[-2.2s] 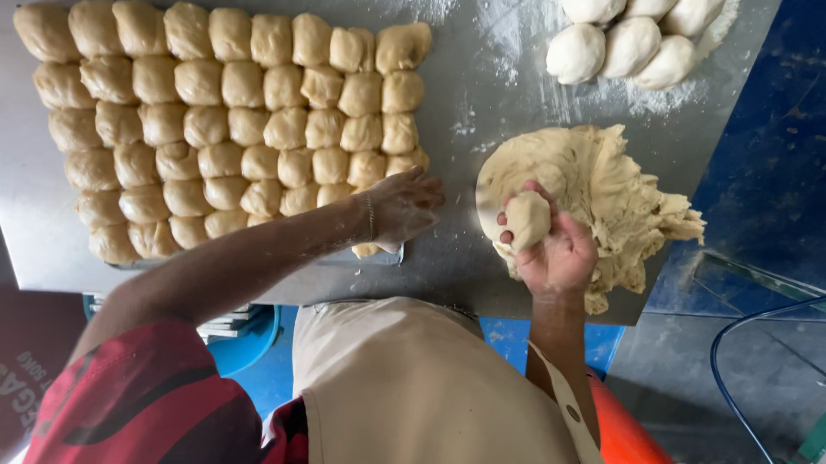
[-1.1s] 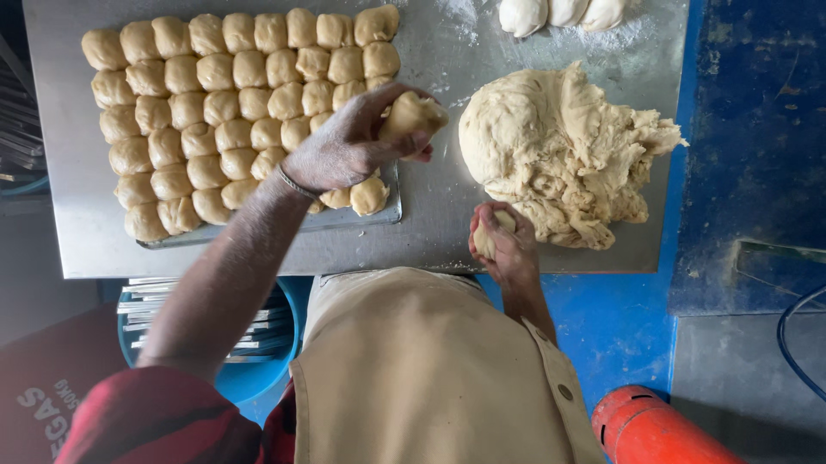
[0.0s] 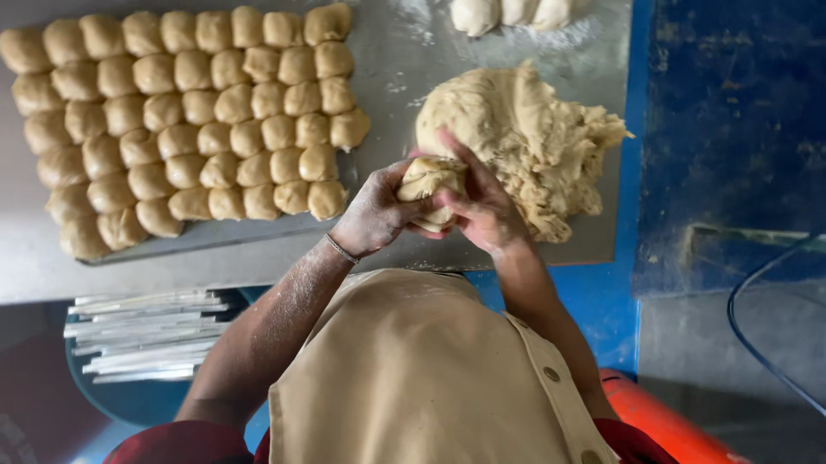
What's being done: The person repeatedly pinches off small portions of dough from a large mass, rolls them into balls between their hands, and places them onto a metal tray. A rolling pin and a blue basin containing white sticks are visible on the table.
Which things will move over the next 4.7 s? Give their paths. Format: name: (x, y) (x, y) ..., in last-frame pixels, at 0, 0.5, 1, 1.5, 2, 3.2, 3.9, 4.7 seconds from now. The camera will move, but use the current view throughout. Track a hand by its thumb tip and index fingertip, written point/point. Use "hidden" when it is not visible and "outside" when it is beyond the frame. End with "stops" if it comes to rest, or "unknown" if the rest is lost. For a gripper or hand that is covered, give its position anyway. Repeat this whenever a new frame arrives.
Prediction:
pale dough ball: (436, 206) (446, 164) (503, 142) (521, 146) (492, 99) (426, 99) (413, 175) (444, 143)
left hand: (440, 205)/(444, 173) (447, 187)/(463, 141) (523, 143)/(523, 141) (527, 149)/(531, 137) (503, 133)/(486, 72) (433, 153)/(446, 78) (429, 178)/(437, 141) (460, 123)/(468, 95)
right hand: (444, 198)/(443, 144) (497, 188)/(502, 158) (527, 195)/(530, 199) (646, 254)/(645, 240) (531, 116)/(552, 96) (420, 156)/(423, 100) (455, 205)/(459, 172) (450, 179)/(483, 133)

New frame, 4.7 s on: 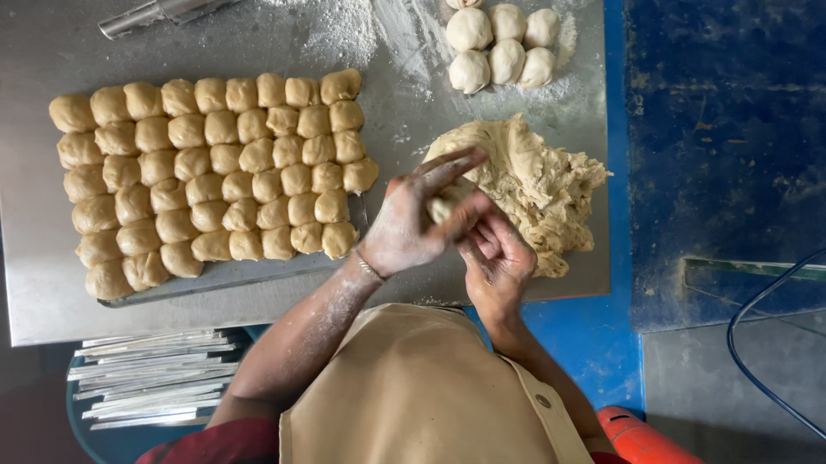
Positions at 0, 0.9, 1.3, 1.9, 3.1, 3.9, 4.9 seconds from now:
large pale dough mass: (527, 187) (527, 187) (504, 191) (519, 223) (525, 210) stops
pale dough ball: hidden hidden hidden (509, 216) (616, 281) (532, 277) (469, 299)
oiled yellow dough ball: (360, 174) (360, 174) (360, 174) (360, 174) hidden (366, 195) (336, 313)
left hand: (466, 189)/(470, 164) (426, 37)/(431, 7) (489, 185)/(462, 139) (509, 277)/(484, 190) (386, 210)/(391, 202) (383, 215)/(392, 194) (419, 286)/(414, 250)

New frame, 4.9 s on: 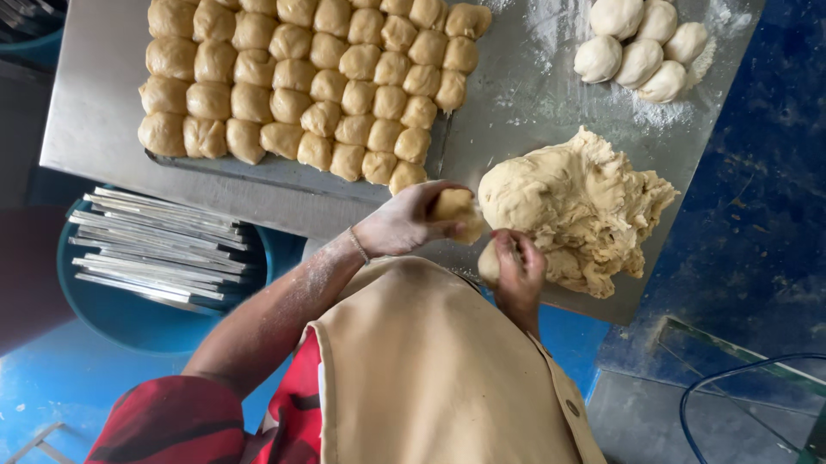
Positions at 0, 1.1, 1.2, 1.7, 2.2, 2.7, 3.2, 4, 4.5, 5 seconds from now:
pale dough ball: (492, 262) (502, 211) (478, 207) (449, 229) (308, 179) (308, 148) (310, 134) (409, 160) (430, 208) (439, 194)
oiled yellow dough ball: (456, 213) (456, 223) (457, 215) (440, 220) (282, 165) (280, 120) (283, 95) (386, 106) (411, 183) (415, 173)
left hand: (470, 229)/(476, 193) (458, 232)/(469, 203) (466, 239)/(478, 206) (448, 258)/(448, 211) (308, 181)/(303, 161) (309, 151)/(304, 133) (313, 134)/(304, 118) (406, 170)/(416, 141) (427, 211)/(451, 173) (435, 184)/(454, 147)
right hand: (503, 234)/(494, 236) (498, 236)/(524, 193) (478, 241)/(501, 209) (452, 237)/(447, 205) (413, 179)/(422, 150) (404, 128)/(419, 95) (409, 75)/(430, 46) (414, 149)/(388, 122) (440, 222)/(427, 179) (435, 216)/(436, 160)

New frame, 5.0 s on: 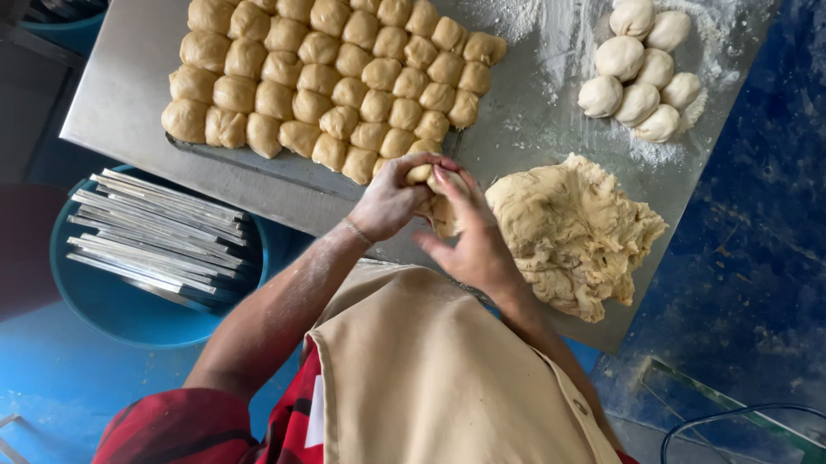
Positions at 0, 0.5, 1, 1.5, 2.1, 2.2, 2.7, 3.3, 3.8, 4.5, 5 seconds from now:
large pale dough mass: (576, 235) (576, 235) (576, 235) (576, 235) (576, 235) (576, 235) (576, 235) (506, 203) (521, 199) (579, 201) (579, 201)
pale dough ball: (439, 204) (464, 202) (481, 216) (523, 185) (604, 164) (633, 160) (698, 69) hidden hidden hidden hidden
pale dough ball: hidden hidden hidden hidden hidden hidden hidden hidden (635, 311) (554, 288) (492, 246)
oiled yellow dough ball: (421, 175) (431, 168) (448, 191) (502, 159) hidden hidden hidden hidden hidden hidden hidden
left hand: (436, 193)/(456, 162) (458, 174)/(468, 153) (511, 198)/(509, 174) (552, 162)/(564, 155) (623, 142)/(624, 144) (639, 125)/(643, 147) (605, 175)/(589, 135) (586, 253)/(594, 182) (588, 238)/(591, 230) (436, 115)/(440, 109) (438, 118)/(446, 111)
right hand: (433, 224)/(439, 170) (457, 240)/(484, 167) (488, 245)/(505, 209) (531, 216)/(534, 186) (558, 208)/(615, 180) (565, 196)/(632, 170) (701, 59)/(717, 60) (583, 212)/(579, 215) (683, 310)/(668, 302) (589, 301)/(569, 277) (524, 240)/(499, 222)

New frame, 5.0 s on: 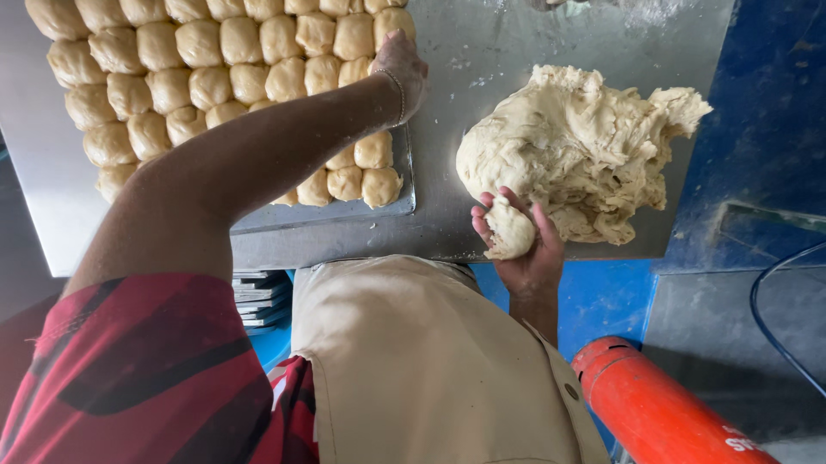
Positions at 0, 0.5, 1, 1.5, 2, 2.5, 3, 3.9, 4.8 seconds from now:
pale dough ball: (510, 229) (490, 234) (490, 222) (525, 264) (553, 228) (677, 145) (648, 160) (566, 221) (578, 360)
oiled yellow dough ball: hidden (400, 41) (418, 143) (472, 173) (480, 198) (601, 125) hidden hidden hidden
left hand: (398, 106)/(402, 91) (397, 68)/(403, 39) (409, 152)/(423, 148) (491, 228)/(504, 178) (516, 225)/(531, 176) (628, 152)/(634, 117) (625, 164)/(619, 147) (525, 194)/(576, 161) (565, 283)/(587, 229)
right hand: (543, 211)/(509, 198) (496, 190)/(488, 184) (478, 173)/(482, 153) (507, 241)/(531, 187) (550, 212)/(542, 186) (611, 171)/(622, 169) (712, 355)/(697, 341) (548, 171)/(579, 119) (542, 241)/(565, 204)

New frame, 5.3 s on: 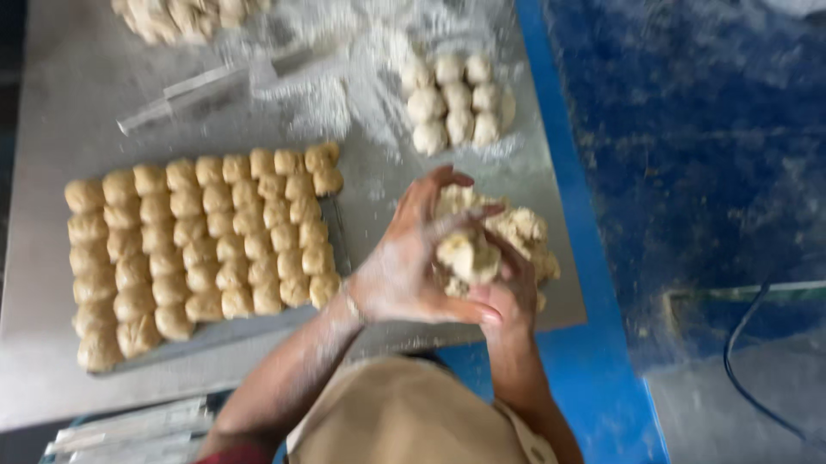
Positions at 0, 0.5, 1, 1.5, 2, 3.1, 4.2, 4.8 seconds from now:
pale dough ball: (470, 254) (468, 186) (477, 205) (433, 228) (502, 126) stops
pale dough ball: hidden hidden hidden hidden hidden (542, 212) (480, 208) (410, 256)
oiled yellow dough ball: (321, 156) (321, 156) (321, 156) (321, 156) (321, 156) (283, 182) (358, 245) (383, 246)
left hand: (481, 254)/(482, 210) (496, 190)/(477, 132) (469, 175)/(483, 150) (407, 213)/(434, 193) (313, 172)/(316, 149) (287, 190)/(291, 175) (353, 246)/(362, 227) (379, 244)/(381, 230)
right hand: (473, 270)/(476, 227) (469, 218)/(492, 174) (463, 239)/(493, 204) (430, 247)/(442, 212) (482, 201)/(502, 183) (525, 208)/(550, 203) (522, 181)/(478, 179) (389, 263)/(402, 248)

